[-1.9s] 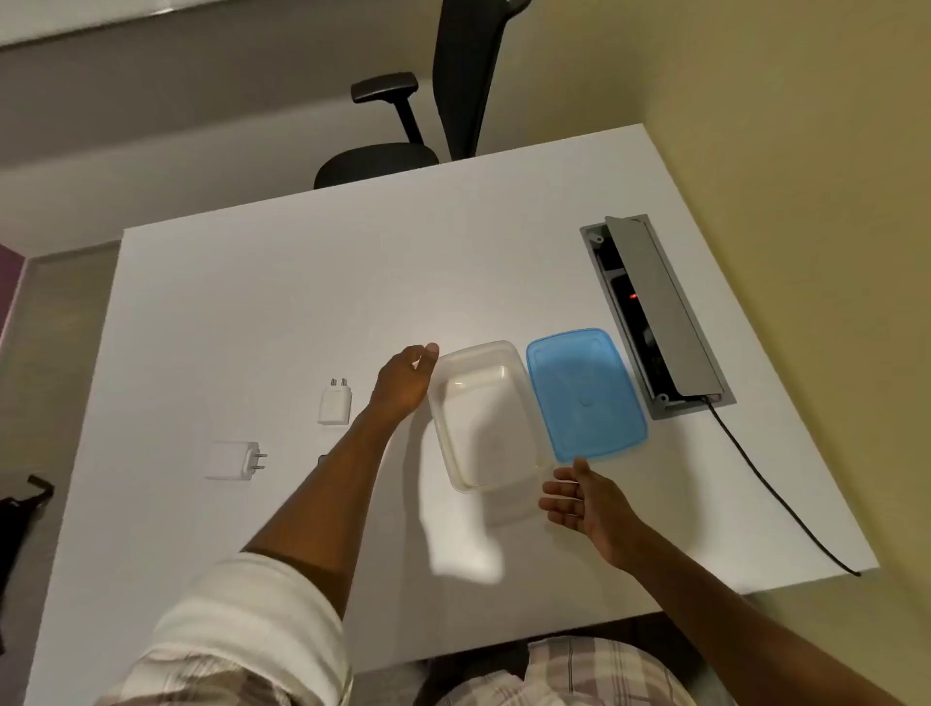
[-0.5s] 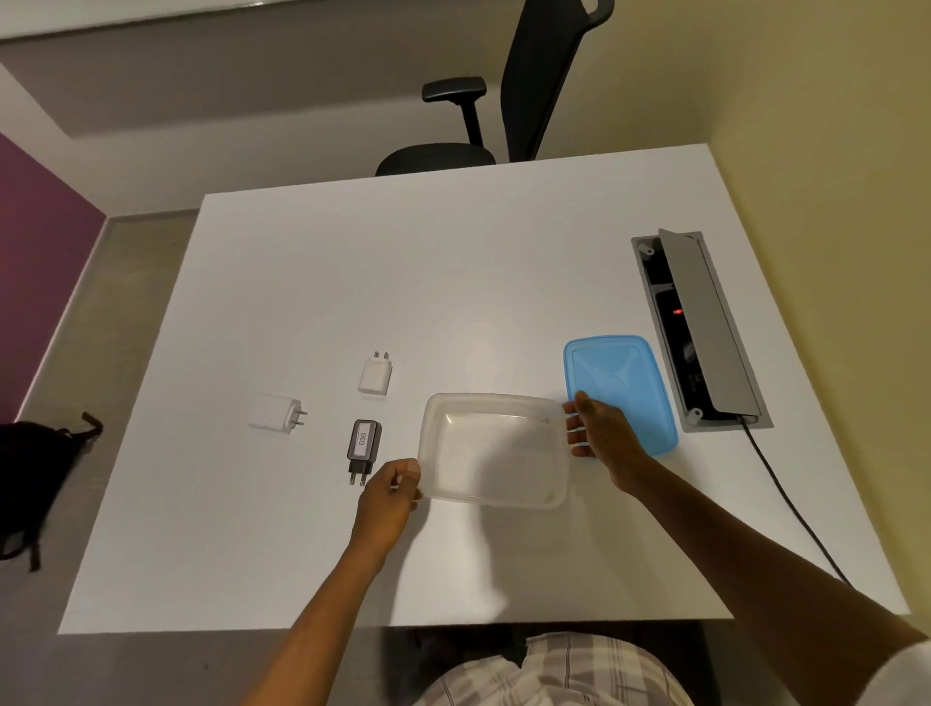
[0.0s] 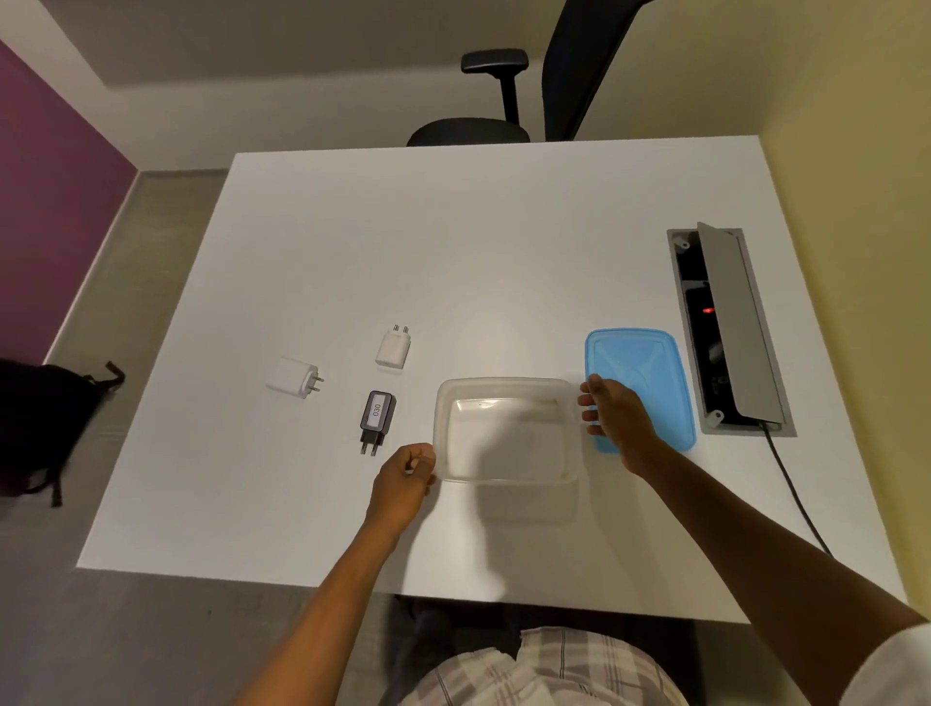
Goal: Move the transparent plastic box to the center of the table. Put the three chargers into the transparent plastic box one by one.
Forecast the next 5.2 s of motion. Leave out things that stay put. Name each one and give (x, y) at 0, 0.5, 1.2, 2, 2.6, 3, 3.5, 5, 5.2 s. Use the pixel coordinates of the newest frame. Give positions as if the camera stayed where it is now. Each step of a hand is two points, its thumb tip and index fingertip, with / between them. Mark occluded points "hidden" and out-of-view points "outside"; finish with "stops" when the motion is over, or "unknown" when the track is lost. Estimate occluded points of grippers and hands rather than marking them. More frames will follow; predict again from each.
black charger with label: (377, 418) (377, 418) (364, 428) (359, 393) (468, 427) (459, 432) (458, 431) (424, 423) (424, 423)
left hand: (426, 458)/(435, 454) (351, 469)/(355, 459) (327, 491)/(310, 457) stops
right hand: (593, 377)/(581, 394) (503, 387)/(499, 365) (374, 416)/(358, 401) (352, 407)/(374, 396) (453, 423)/(480, 433) (443, 431)/(473, 438) (461, 419)/(479, 433) (386, 362)/(389, 339) (380, 367)/(381, 343)

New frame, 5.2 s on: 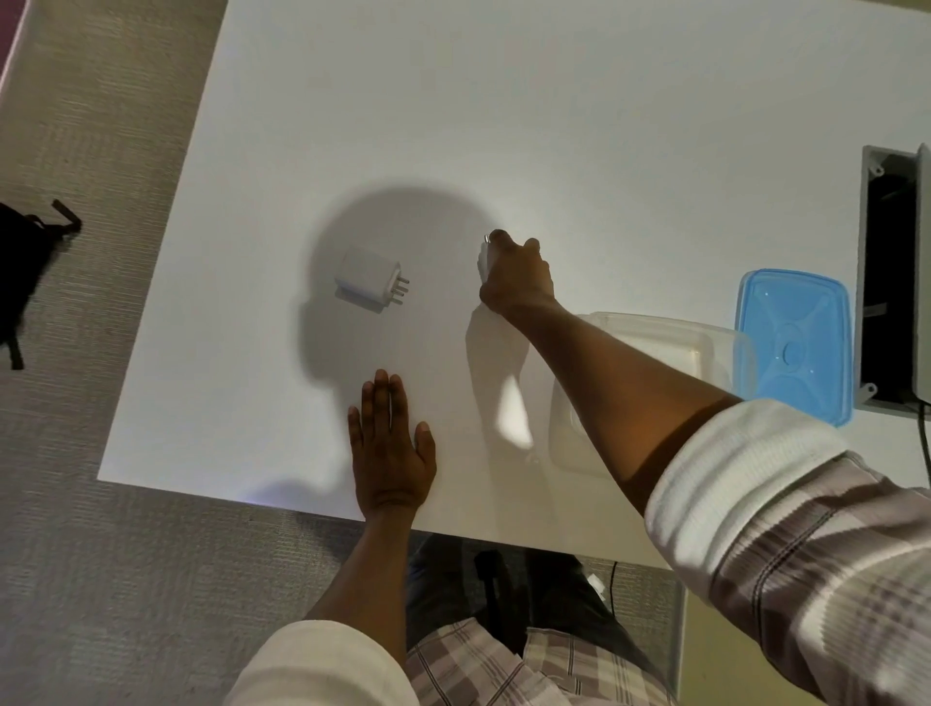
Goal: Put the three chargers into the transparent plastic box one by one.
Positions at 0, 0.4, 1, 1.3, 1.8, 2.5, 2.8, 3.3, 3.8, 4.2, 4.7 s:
small white charger: (489, 261) (480, 278) (647, 351) (636, 373) (624, 381) (616, 379) stops
large white charger: (370, 278) (370, 278) (370, 278) (370, 278) (370, 278) (370, 278) (370, 278) (370, 278) (352, 284) (398, 286) (413, 290)
right hand: (497, 279)/(494, 244) (494, 297)/(481, 247) (622, 380)/(668, 317) (620, 396)/(654, 343) (609, 409)/(634, 354) (636, 397)/(648, 350) (636, 395)/(653, 352) (497, 332)/(486, 302) (376, 289)/(352, 237) (417, 286)/(391, 272) (426, 309)/(408, 260)

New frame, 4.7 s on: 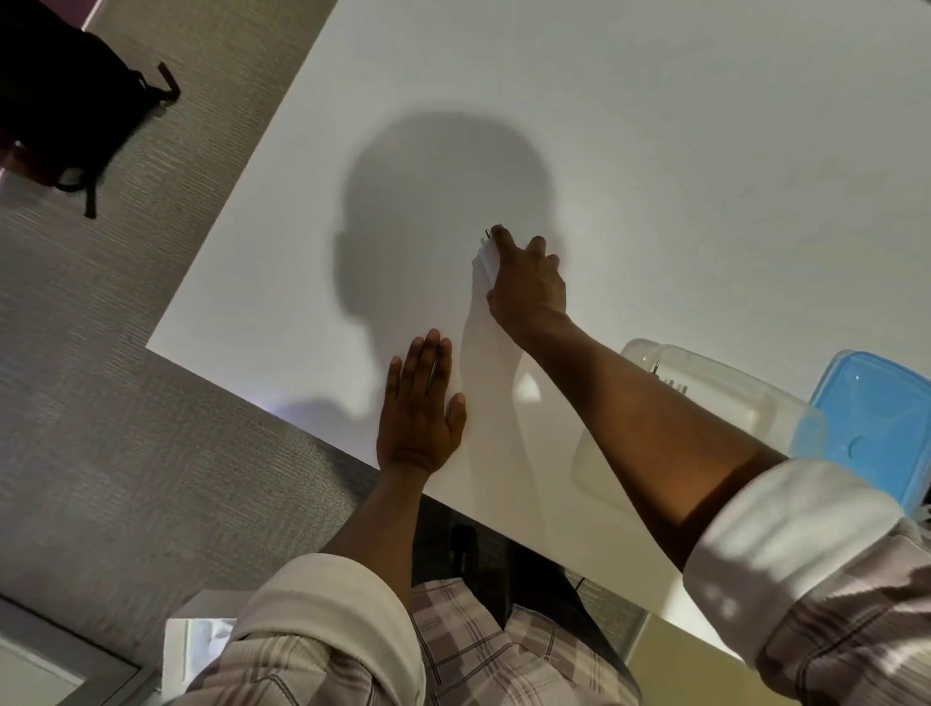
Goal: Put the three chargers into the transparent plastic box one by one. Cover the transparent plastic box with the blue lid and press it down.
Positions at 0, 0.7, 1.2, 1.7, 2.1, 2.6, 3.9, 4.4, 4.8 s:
blue plastic lid: (867, 434) (867, 434) (867, 434) (867, 434) (867, 434) (867, 434) (850, 446) (847, 447) (884, 439)
large white charger: (493, 262) (574, 334) (764, 431) (724, 434) (700, 431) (717, 440) (723, 445) stops
left hand: (452, 392)/(437, 344) (462, 393)/(448, 343) (615, 386)/(607, 325) (689, 420)/(687, 351) (696, 421)/(687, 351) (690, 420)/(690, 350) (910, 377)/(852, 368) (922, 364)/(847, 373) outside/(892, 362)
right hand: (501, 285)/(499, 230) (563, 367)/(600, 303) (736, 450)/(811, 410) (699, 451)/(757, 416) (684, 447)/(736, 414) (738, 447)/(788, 420) (890, 555)/(871, 550) (911, 539)/(882, 535) outside

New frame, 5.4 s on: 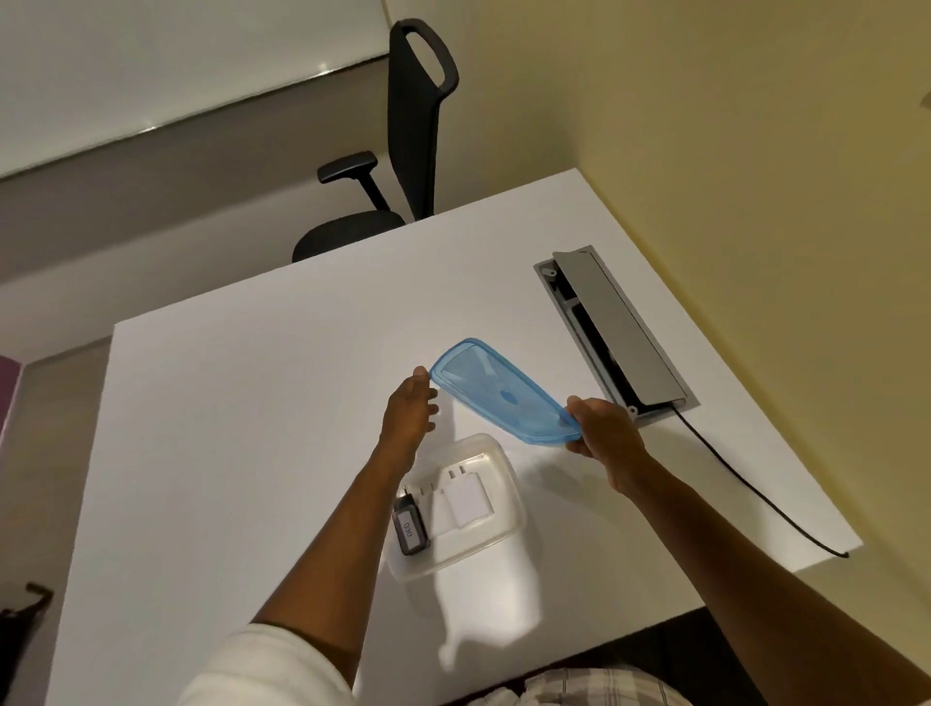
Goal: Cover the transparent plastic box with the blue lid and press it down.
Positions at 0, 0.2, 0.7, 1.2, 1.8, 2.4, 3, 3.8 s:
blue plastic lid: (505, 393) (476, 417) (441, 481) (440, 507) stops
left hand: (418, 368)/(434, 377) (382, 397)/(406, 401) (365, 469)/(372, 455) (404, 517)/(386, 494) (394, 515)/(367, 478) (435, 504)/(391, 465) (441, 506)/(396, 473) (427, 495)/(390, 453)
right hand: (570, 402)/(567, 416) (544, 425)/(547, 444) (497, 499)/(497, 469) (495, 530)/(490, 492) (495, 522)/(489, 489) (453, 482)/(456, 435) (456, 486)/(461, 437) (447, 480)/(457, 428)

